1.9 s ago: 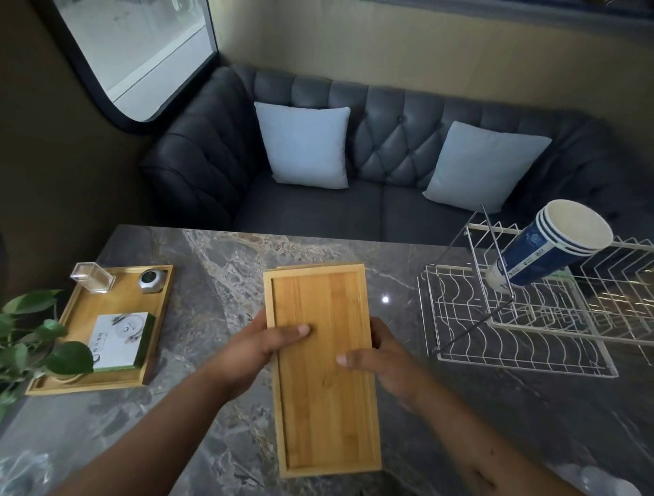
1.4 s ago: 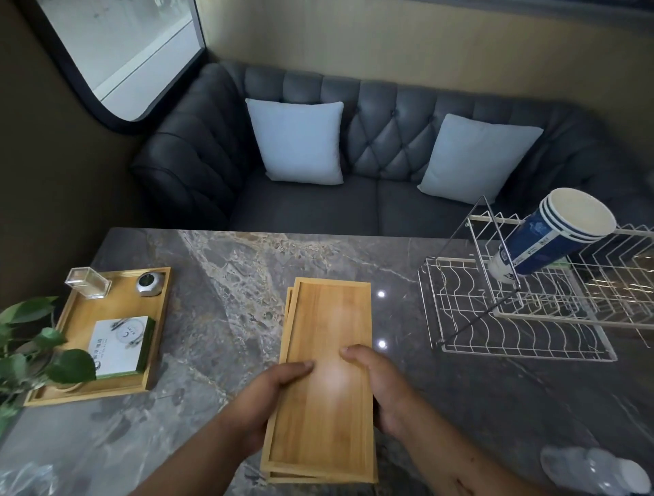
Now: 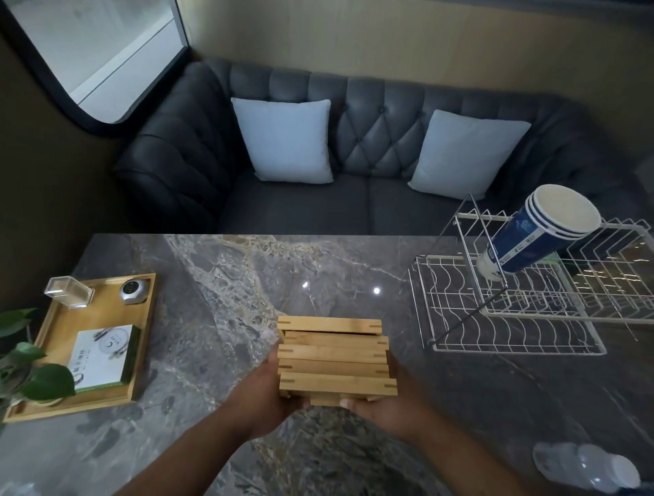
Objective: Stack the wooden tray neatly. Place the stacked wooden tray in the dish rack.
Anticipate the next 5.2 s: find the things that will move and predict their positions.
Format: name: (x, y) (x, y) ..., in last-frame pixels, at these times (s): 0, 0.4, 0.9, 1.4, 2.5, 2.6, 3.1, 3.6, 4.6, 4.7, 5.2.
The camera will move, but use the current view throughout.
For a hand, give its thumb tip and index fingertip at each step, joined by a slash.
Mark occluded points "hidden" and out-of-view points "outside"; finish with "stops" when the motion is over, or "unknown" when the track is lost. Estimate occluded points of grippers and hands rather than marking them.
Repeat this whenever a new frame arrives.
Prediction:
stack of wooden trays: (335, 363) (334, 362) (328, 355) (330, 380) (446, 441) (460, 438) (483, 395) (496, 364) (470, 308) (468, 308) (462, 309)
left hand: (307, 398)/(306, 357) (319, 404)/(310, 340) (318, 393)/(305, 329) (324, 387)/(319, 357) (488, 453)/(477, 458) (505, 452)/(493, 458) (547, 406)/(521, 407) (545, 394)/(520, 384) (521, 326)/(497, 324) (521, 325)/(496, 324) (514, 323)/(487, 327)
right hand: (339, 407)/(355, 344) (343, 410)/(356, 339) (343, 399)/(355, 330) (345, 351)/(337, 341) (511, 445)/(485, 438) (523, 446)/(499, 441) (563, 433)/(528, 415) (554, 386)/(532, 384) (550, 324)/(510, 324) (542, 321)/(508, 322) (518, 320)/(513, 336)

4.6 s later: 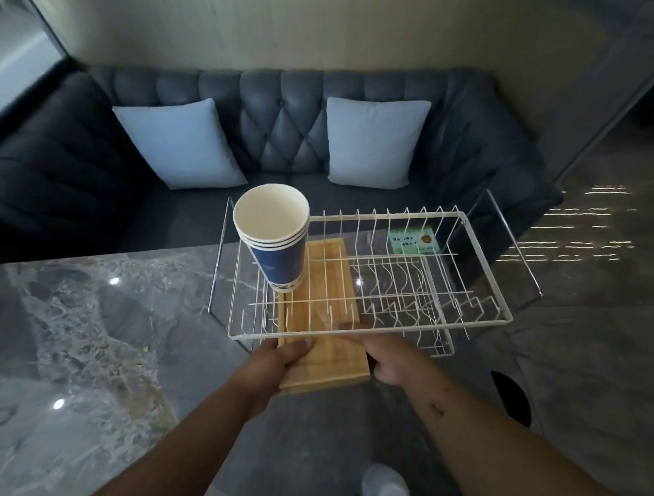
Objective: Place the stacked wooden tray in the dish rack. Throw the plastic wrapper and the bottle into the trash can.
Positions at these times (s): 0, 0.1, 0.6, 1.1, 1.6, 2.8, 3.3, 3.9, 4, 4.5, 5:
clear plastic bottle with white cap: (384, 483) (384, 483) (384, 483) (384, 483) (384, 483) (376, 486) (311, 475) (77, 490) (47, 490) outside (68, 462)
left hand: (314, 342)/(310, 337) (315, 340)/(311, 338) (307, 339)/(300, 342) (315, 350)/(296, 334) (274, 400)/(265, 386) outside/(212, 480) outside outside outside outside outside
right hand: (327, 340)/(330, 334) (325, 336)/(329, 333) (324, 333)/(335, 347) (325, 342)/(339, 338) (348, 391)/(352, 397) outside/(379, 460) outside/(301, 464) outside outside outside outside/(58, 448)

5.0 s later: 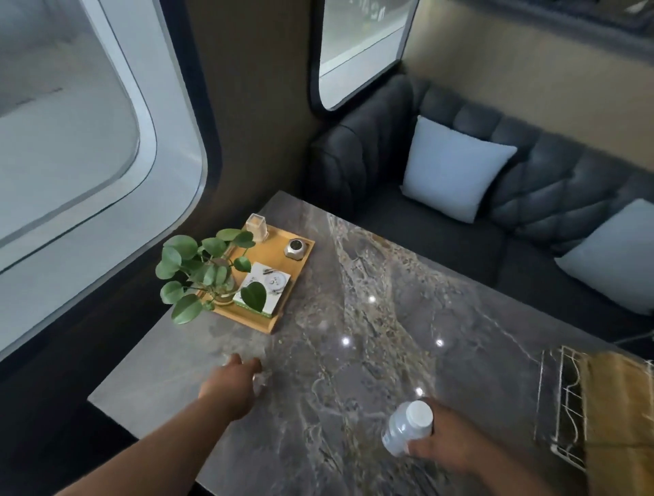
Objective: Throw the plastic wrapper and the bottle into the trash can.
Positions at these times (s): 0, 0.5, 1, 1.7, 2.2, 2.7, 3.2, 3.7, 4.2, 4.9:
clear plastic bottle with white cap: (406, 428) (512, 490) outside outside outside outside outside outside outside outside
clear plastic wrapper: (257, 382) (389, 429) outside outside outside outside outside outside outside outside
left hand: (256, 388)/(261, 370) (396, 433)/(402, 414) outside/(499, 476) outside/(506, 486) outside outside outside outside outside outside
right hand: (406, 456)/(409, 414) outside/(521, 489) outside outside outside outside outside outside outside outside

